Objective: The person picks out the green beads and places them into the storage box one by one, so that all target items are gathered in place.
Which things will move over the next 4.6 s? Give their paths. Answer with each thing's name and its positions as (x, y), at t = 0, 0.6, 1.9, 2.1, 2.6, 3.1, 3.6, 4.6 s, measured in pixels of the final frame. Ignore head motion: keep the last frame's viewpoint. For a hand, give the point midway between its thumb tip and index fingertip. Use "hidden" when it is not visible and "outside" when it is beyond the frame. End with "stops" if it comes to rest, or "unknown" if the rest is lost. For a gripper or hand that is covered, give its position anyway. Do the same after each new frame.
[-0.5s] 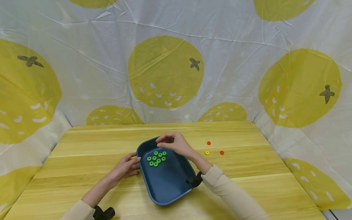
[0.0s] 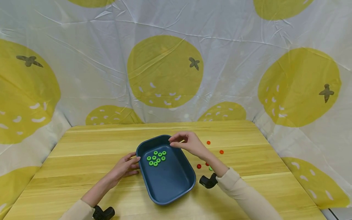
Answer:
green ring bead: (211, 169) (211, 169) (211, 168) (211, 168) (206, 162) (198, 154) (184, 142) (159, 139)
right hand: (167, 144) (190, 154) (206, 170) (206, 170) (201, 164) (193, 155) (179, 143) (154, 139)

